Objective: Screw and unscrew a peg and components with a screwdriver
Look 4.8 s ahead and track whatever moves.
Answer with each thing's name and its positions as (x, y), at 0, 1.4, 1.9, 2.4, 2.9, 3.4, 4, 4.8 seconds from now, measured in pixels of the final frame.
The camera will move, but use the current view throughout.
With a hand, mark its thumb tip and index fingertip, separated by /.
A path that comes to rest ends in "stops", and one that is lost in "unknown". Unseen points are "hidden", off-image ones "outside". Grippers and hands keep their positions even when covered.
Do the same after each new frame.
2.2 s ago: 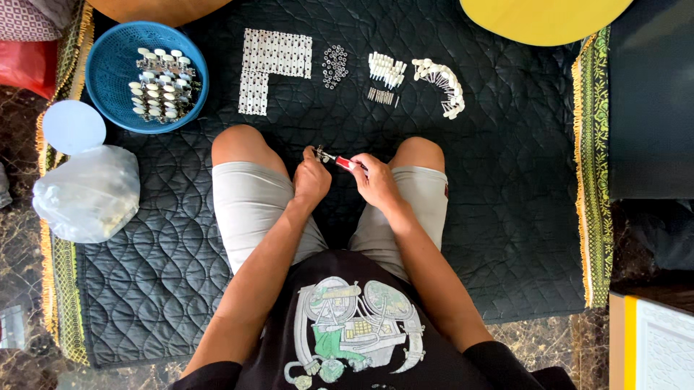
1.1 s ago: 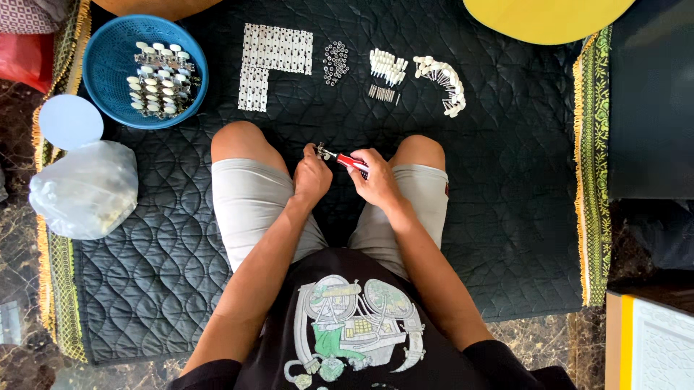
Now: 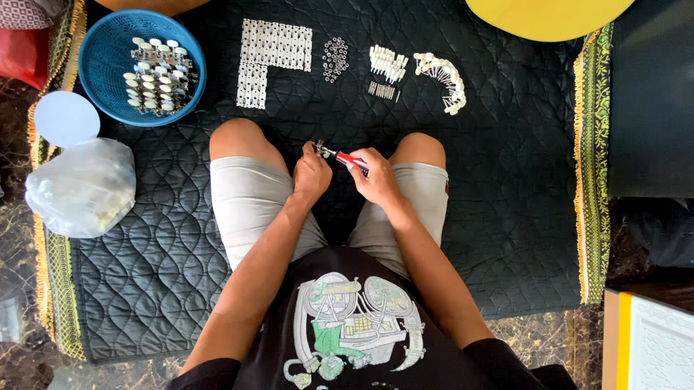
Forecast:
flag-patterned screwdriver: (346, 158) (347, 156) (347, 158) (345, 158) (345, 160) (345, 148) (333, 148) (332, 145)
left hand: (318, 159)/(316, 149) (314, 163)/(309, 150) (316, 162)/(308, 147) (314, 162)/(310, 147) (317, 163)/(303, 137) (311, 149)/(304, 135) (312, 138)/(317, 135) (320, 147)/(329, 154)
right hand: (346, 164)/(349, 155) (353, 164)/(357, 151) (351, 164)/(354, 152) (350, 158)/(351, 150) (351, 162)/(351, 157) (359, 152)/(352, 154) (336, 164)/(340, 151) (330, 157)/(329, 159)

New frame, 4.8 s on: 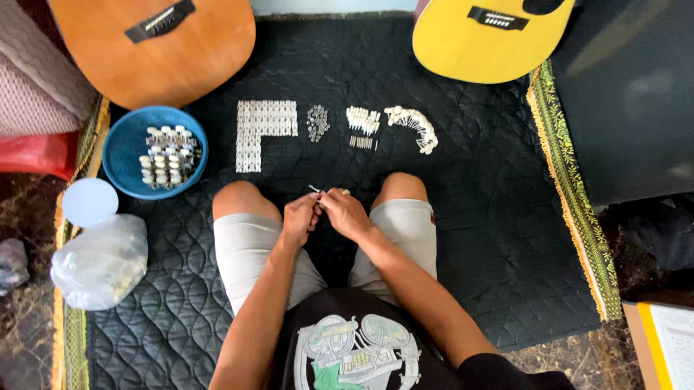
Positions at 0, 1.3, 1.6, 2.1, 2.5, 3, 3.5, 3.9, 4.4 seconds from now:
right hand: (323, 204)/(323, 205) (326, 207)/(329, 205) (329, 203)/(331, 214) (327, 200)/(327, 208) (325, 200)/(323, 212) (326, 198)/(322, 210) (331, 190)/(337, 192) (437, 150)/(438, 146) (424, 140)/(421, 139)

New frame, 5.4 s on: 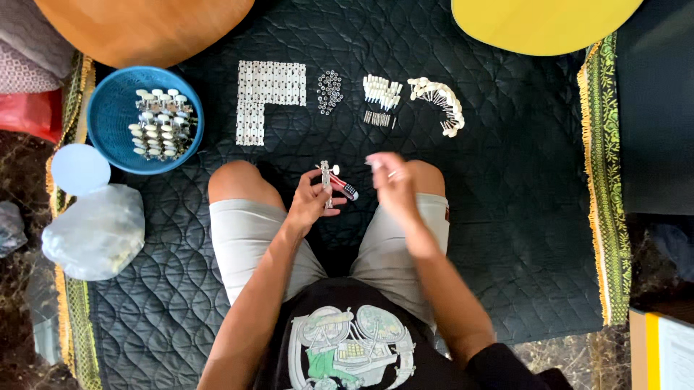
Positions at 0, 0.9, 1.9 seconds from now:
white-knobbed tuning peg: (372, 164) (339, 188) (335, 193)
left hand: (329, 188)/(319, 171) (335, 191)/(337, 182) (326, 188)/(333, 185)
right hand: (379, 166)/(371, 160) (341, 188)/(336, 182) (337, 190)/(332, 188)

